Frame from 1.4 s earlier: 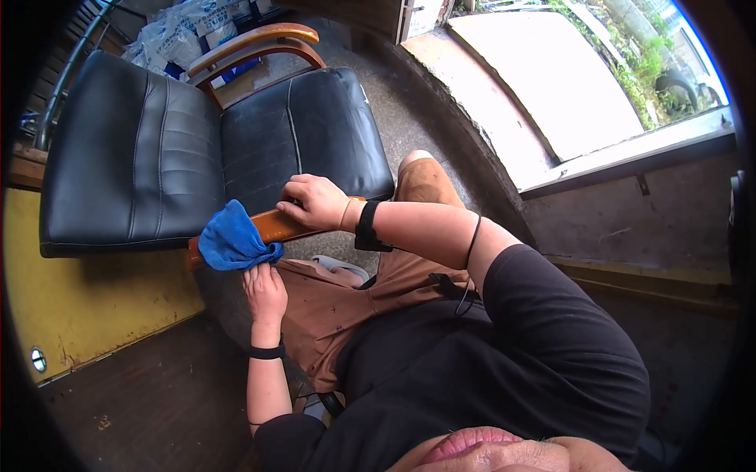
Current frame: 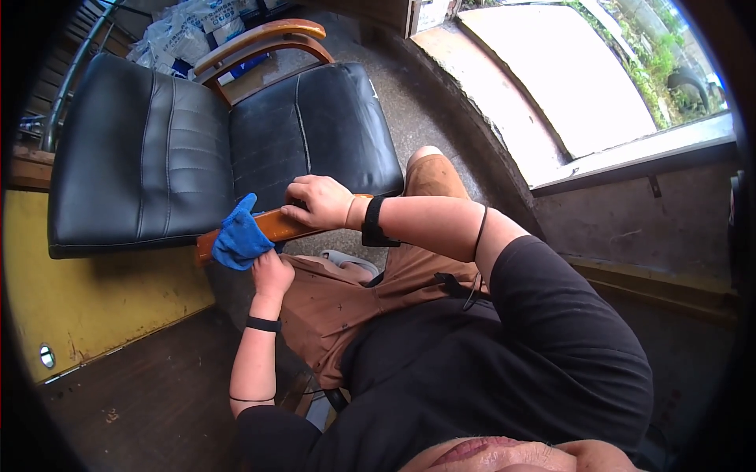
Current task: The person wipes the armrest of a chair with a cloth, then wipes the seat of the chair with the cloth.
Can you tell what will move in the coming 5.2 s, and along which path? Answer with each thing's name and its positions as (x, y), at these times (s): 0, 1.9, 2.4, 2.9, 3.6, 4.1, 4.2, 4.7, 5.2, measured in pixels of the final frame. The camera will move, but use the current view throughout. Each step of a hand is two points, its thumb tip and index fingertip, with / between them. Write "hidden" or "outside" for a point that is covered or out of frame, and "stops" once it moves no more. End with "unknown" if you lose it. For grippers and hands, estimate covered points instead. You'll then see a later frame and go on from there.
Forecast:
blue cloth: (240, 237) (269, 229) (228, 242) (279, 225) (287, 230) (270, 226) (271, 225) (269, 216) (246, 204)
left hand: (281, 258)/(273, 249) (270, 215)/(259, 203) (214, 209)/(214, 223) (283, 192)/(279, 205) (287, 193)/(285, 201) (227, 210)/(229, 209) (230, 206)/(231, 210) (222, 202)/(225, 203) (218, 201)/(209, 187)
right hand: (286, 212)/(294, 203) (284, 211)/(284, 200) (290, 203)/(290, 197) (292, 200)/(293, 193) (288, 199)/(289, 186) (296, 196)/(299, 182) (299, 194)/(299, 180) (265, 194)/(262, 189) (224, 209)/(223, 213)

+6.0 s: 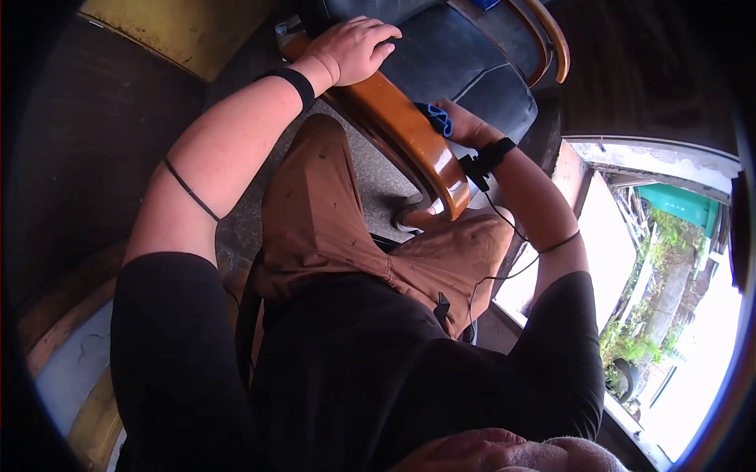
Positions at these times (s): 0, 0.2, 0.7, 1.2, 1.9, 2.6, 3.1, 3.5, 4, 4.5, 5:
blue cloth: (435, 118) (451, 142) (462, 149) (456, 173) (465, 188) (473, 163) (470, 175) (480, 159) (490, 163) (483, 192) (458, 171)
left hand: (388, 44)/(395, 33) (381, 43)/(389, 33) (382, 40)/(389, 31) (369, 41)/(375, 33) (379, 39)/(385, 33) (376, 37)/(382, 31) (382, 43)/(383, 40) (398, 34)/(390, 35) (409, 26)/(400, 28) (454, 48)/(446, 50) (410, 28)/(401, 28)
right hand: (416, 125)/(414, 125) (437, 155)/(438, 146) (440, 164)/(433, 152) (441, 192)/(436, 191) (441, 184)/(435, 177) (467, 173)/(457, 167) (465, 187)/(453, 183) (479, 171)/(474, 163) (470, 163)/(471, 167) (461, 201)/(463, 196) (439, 179)/(444, 174)

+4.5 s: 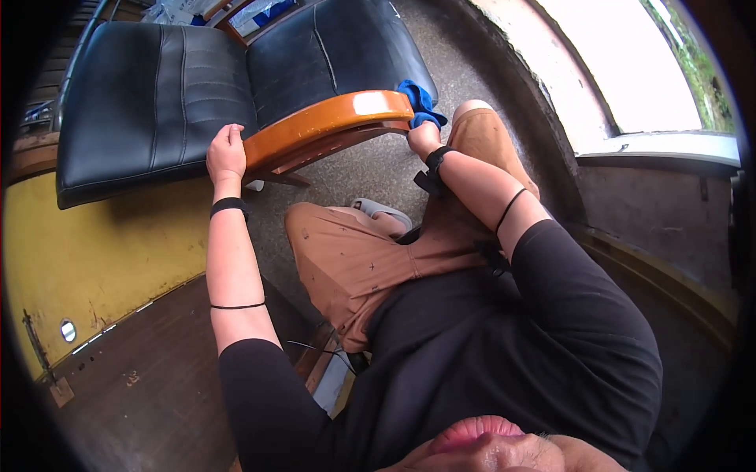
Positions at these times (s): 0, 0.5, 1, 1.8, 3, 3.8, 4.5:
blue cloth: (419, 105) (378, 129) (374, 142) (319, 121) (363, 164) (321, 150) (327, 152)
left hand: (240, 121)/(245, 123) (217, 153)/(220, 155) (216, 151)/(221, 153) (217, 146)/(222, 150) (211, 151)/(214, 154) (210, 151)/(213, 155) (218, 149)/(221, 151)
right hand: (418, 132)/(415, 126) (377, 151)/(377, 143) (366, 149)/(359, 134) (331, 122)/(307, 108) (358, 166)/(348, 157) (335, 166)/(338, 156) (341, 169)/(340, 157)

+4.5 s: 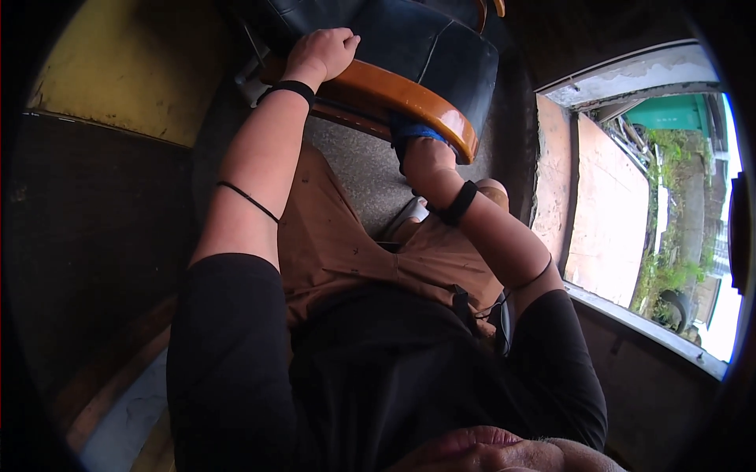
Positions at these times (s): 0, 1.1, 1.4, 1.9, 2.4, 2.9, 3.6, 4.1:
blue cloth: (412, 133) (411, 83) (385, 92) (428, 86) (429, 88) (431, 90) (435, 54) (385, 68)
left hand: (355, 36)/(347, 39) (350, 36)/(343, 39) (349, 36)/(342, 39) (350, 35)/(343, 38) (353, 36)/(346, 41) (354, 36)/(348, 40) (354, 34)/(351, 34) (357, 35)/(365, 21)
right hand: (409, 156)/(415, 147) (453, 78)/(460, 57) (437, 88)/(436, 85) (432, 83)/(429, 106) (433, 91)/(434, 111) (440, 85)/(434, 101) (449, 48)/(440, 31) (397, 68)/(394, 62)

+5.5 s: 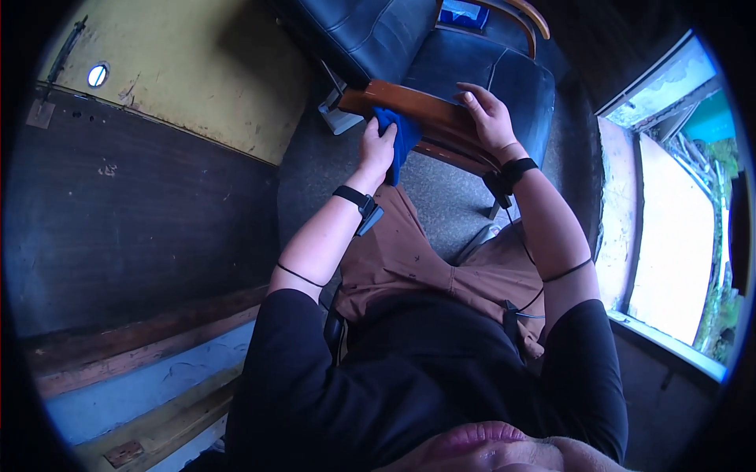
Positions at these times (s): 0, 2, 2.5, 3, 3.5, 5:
blue cloth: (398, 137) (359, 80) (458, 87) (484, 102) (451, 88) (476, 100)
left hand: (394, 123)/(390, 116) (346, 61)/(346, 43) (458, 94)/(455, 67) (400, 67)/(403, 56) (385, 59)/(386, 44) (385, 64)/(391, 52)
right hand: (463, 93)/(457, 84) (444, 101)/(446, 92) (454, 99)/(461, 87) (515, 81)/(515, 70) (430, 72)/(422, 66) (491, 115)/(484, 117)

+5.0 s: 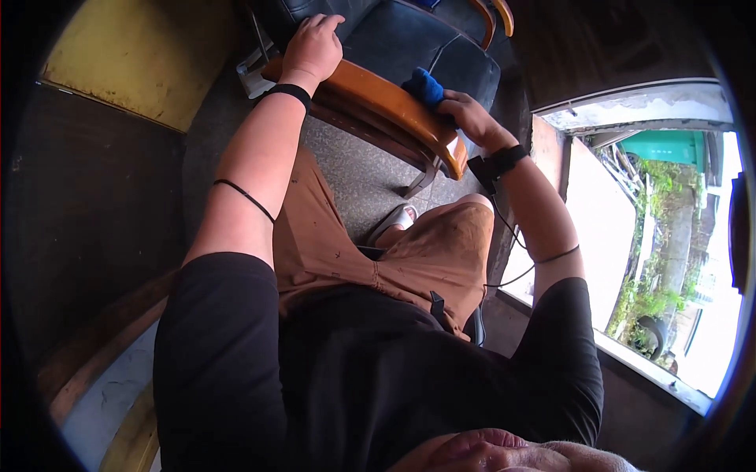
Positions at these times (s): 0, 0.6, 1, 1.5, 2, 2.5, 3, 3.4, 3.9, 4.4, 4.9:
blue cloth: (424, 88) (446, 103) (440, 107) (436, 128) (481, 132) (479, 115) (428, 128) (418, 145) (439, 104) (421, 107) (426, 125)
left hand: (330, 31)/(340, 19) (343, 40)/(337, 43) (343, 52)/(324, 59) (336, 67)/(316, 75) (392, 99)/(375, 98) (387, 103)/(377, 101) (382, 103)/(373, 101) (384, 102)/(373, 99) (386, 98)/(379, 95) (378, 85)/(384, 77) (345, 63)/(351, 59)
right hand: (437, 108)/(428, 107) (448, 118)/(444, 117) (441, 118)/(439, 121) (436, 141)/(434, 145) (489, 123)/(486, 125) (476, 127)/(476, 115) (459, 137)/(453, 122) (437, 164)/(427, 154) (435, 134)/(438, 116) (420, 123)/(431, 107) (434, 150)/(442, 134)

